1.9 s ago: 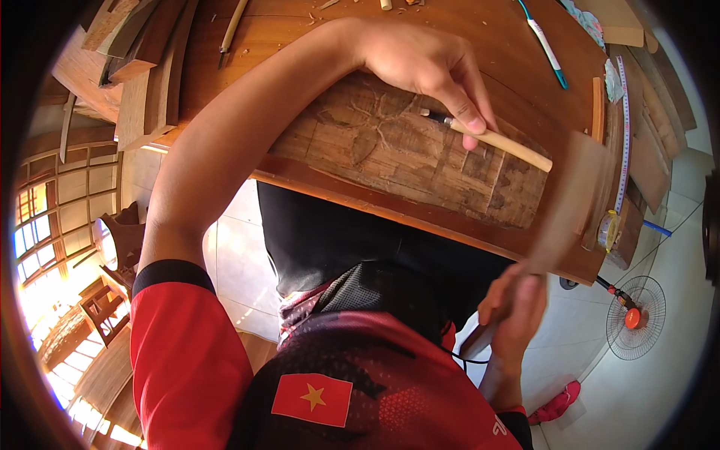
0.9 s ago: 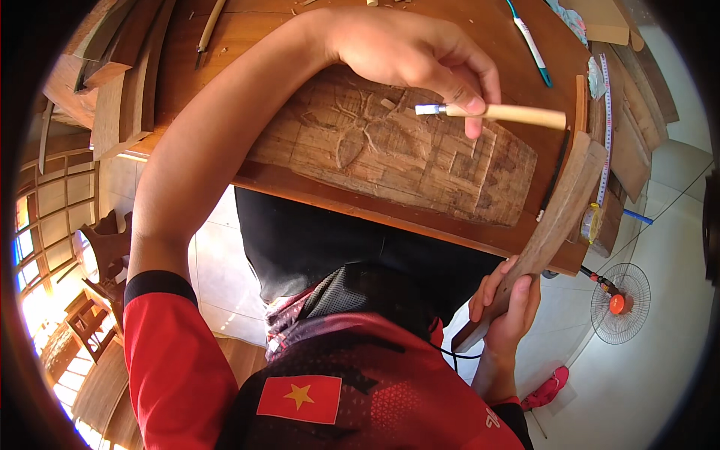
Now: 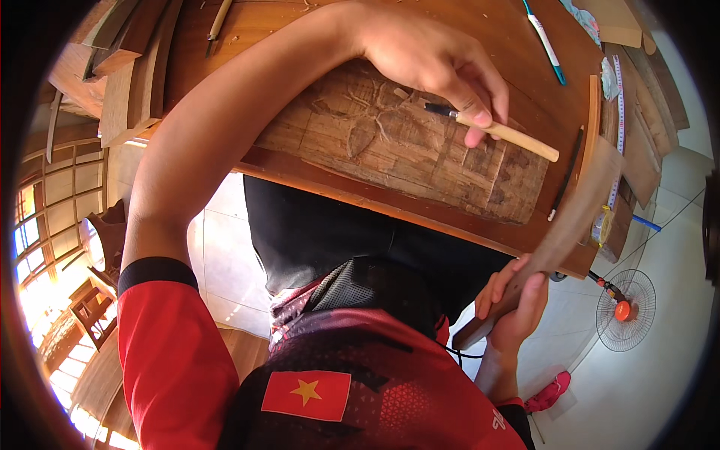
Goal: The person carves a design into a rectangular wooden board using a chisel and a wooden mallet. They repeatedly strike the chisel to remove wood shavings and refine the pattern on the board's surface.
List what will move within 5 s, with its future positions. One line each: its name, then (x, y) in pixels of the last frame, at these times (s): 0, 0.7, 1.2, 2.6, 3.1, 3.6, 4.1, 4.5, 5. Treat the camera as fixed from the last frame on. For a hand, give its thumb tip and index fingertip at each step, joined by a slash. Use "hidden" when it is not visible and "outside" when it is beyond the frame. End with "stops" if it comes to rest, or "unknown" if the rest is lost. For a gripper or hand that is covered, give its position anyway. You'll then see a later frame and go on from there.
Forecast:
long wooden mallet stick: (548, 256) (531, 246) (548, 255) (539, 250) (545, 254) (545, 253) (536, 251) (535, 250) (529, 250)
left hand: (495, 128)/(494, 135) (489, 117)/(490, 130) (502, 119)/(510, 135) (507, 125)/(517, 139) (499, 122)/(508, 138) (503, 125)/(508, 132) (499, 122)/(517, 136) (497, 122)/(509, 136) (495, 126)/(502, 140)

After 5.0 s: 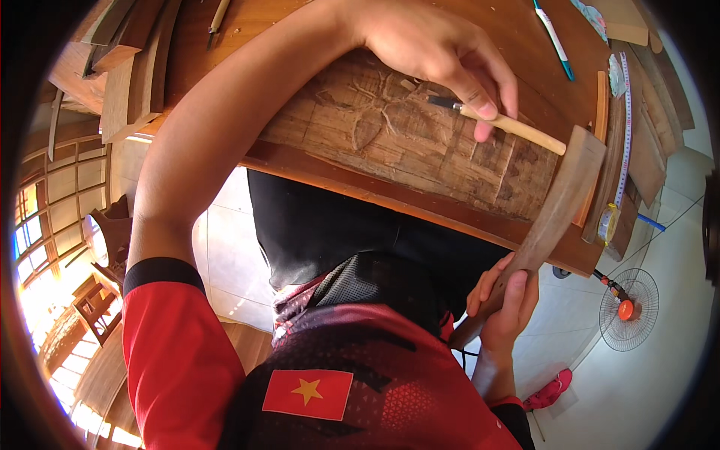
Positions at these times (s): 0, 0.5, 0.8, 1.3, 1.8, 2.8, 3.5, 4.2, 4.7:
left hand: (503, 120)/(509, 135) (494, 122)/(499, 135) (492, 115)/(499, 131) (509, 118)/(518, 132) (497, 118)/(509, 130) (491, 118)/(497, 131) (502, 108)/(511, 120) (501, 121)/(511, 130) (502, 112)/(514, 123)

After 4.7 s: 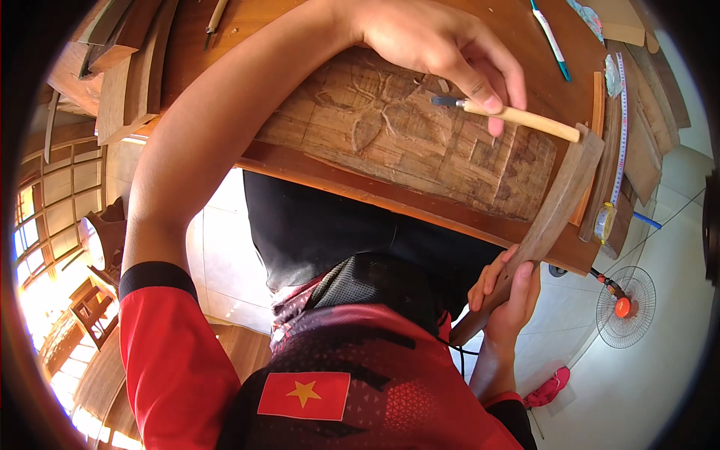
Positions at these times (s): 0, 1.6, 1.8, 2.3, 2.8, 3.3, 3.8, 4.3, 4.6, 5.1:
wood-handled chisel: (507, 114) (497, 124) (488, 120) (507, 123) (501, 126) (494, 125) (492, 117) (506, 122) (503, 124) (495, 124)
left hand: (503, 112)/(514, 124) (496, 120)/(503, 134) (494, 121)/(505, 133) (510, 124)/(518, 136) (503, 125)/(513, 139) (497, 123)/(509, 137) (499, 119)/(506, 130) (511, 124)/(523, 139) (502, 123)/(513, 135) (498, 123)/(508, 137)

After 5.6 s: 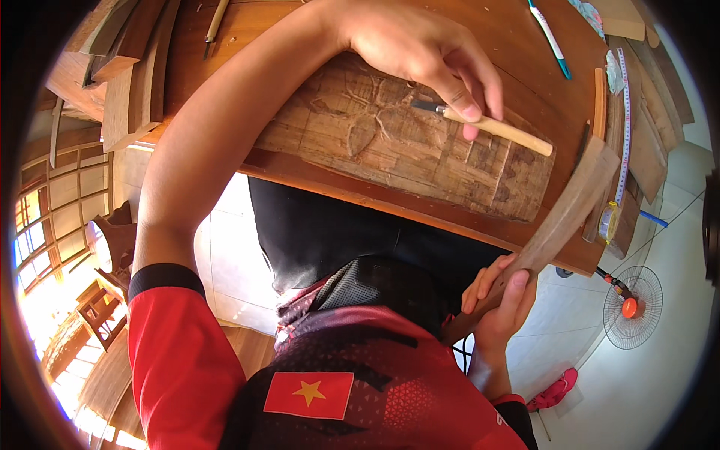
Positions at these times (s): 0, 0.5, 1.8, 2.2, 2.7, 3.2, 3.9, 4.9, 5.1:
wood-handled chisel: (484, 124) (503, 122) (487, 118) (484, 120) (478, 119) (520, 120) (507, 119) (502, 131) (500, 133)
long wooden mallet stick: (539, 251) (545, 249) (538, 244) (524, 238) (531, 240) (550, 251) (545, 244) (527, 249) (528, 247)
left hand: (483, 121)/(493, 132) (505, 122)/(509, 129) (490, 117)/(497, 130) (485, 121)/(491, 126) (474, 116)/(485, 122) (511, 116)/(511, 123) (502, 120)/(511, 132) (498, 135)/(502, 145) (496, 136)/(500, 144)
right hand: (516, 264)/(495, 259) (533, 273)/(509, 261) (528, 261)/(502, 253) (509, 260)/(491, 255) (515, 257)/(495, 255) (546, 266)/(521, 258) (531, 275)/(503, 261) (527, 280)/(497, 264) (519, 278)/(490, 262)

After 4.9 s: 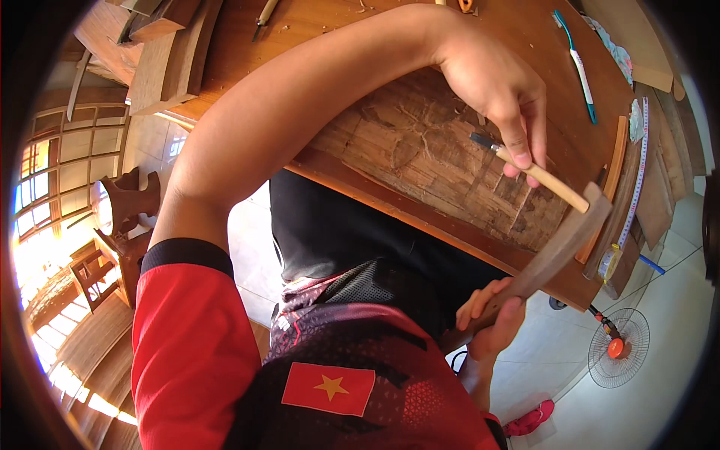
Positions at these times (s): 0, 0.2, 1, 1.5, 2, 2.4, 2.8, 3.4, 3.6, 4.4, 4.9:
long wooden mallet stick: (532, 278) (533, 276) (533, 277) (516, 275) (527, 280) (521, 274) (522, 272) (535, 282) (536, 284) (540, 288) (543, 288)
left hand: (527, 173)/(527, 181) (525, 173)/(525, 179) (526, 171)/(511, 174) (521, 167)/(510, 172) (518, 166)/(513, 171) (516, 164)/(517, 171) (512, 165)/(520, 170) (511, 163)/(519, 168) (523, 170)/(530, 172) (531, 170)/(546, 181) (526, 167)/(542, 179)
right hand: (528, 307)/(503, 288) (521, 303)/(496, 285) (523, 295)/(497, 281) (520, 298)/(494, 283) (520, 301)/(493, 288) (512, 299)/(487, 288) (519, 297)/(493, 284) (528, 300)/(497, 288) (537, 300)/(506, 288) (525, 310)/(500, 295) (535, 308)/(511, 293)

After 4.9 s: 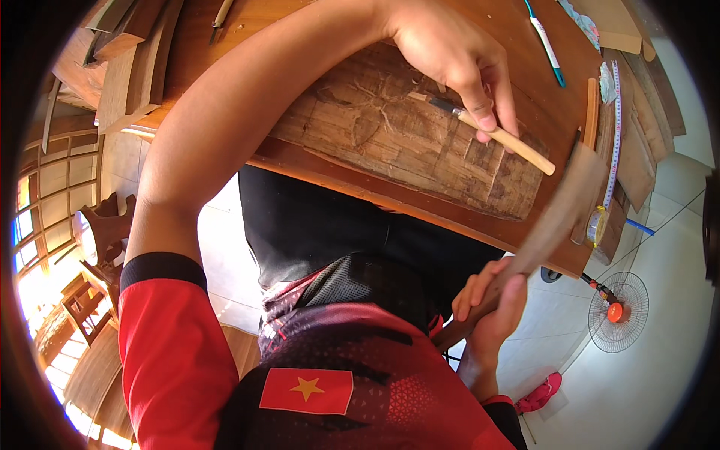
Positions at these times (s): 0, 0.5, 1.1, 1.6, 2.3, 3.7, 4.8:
wood-handled chisel: (494, 132) (489, 126) (484, 126) (479, 124) (500, 128) (507, 127) (508, 117)
long wooden mallet stick: (530, 255) (512, 248) (512, 245) (515, 245) (526, 251) (533, 256) (529, 251)
left hand: (491, 127)/(511, 140) (486, 124)/(501, 134) (480, 122)/(496, 132) (477, 120)/(496, 129) (497, 125)/(517, 140) (507, 127)/(527, 140) (507, 117)/(521, 128)
right hand: (525, 277)/(497, 266) (511, 272)/(480, 263) (509, 266)/(480, 257) (511, 265)/(483, 255) (517, 273)/(490, 263) (530, 278)/(497, 267) (526, 274)/(492, 264)

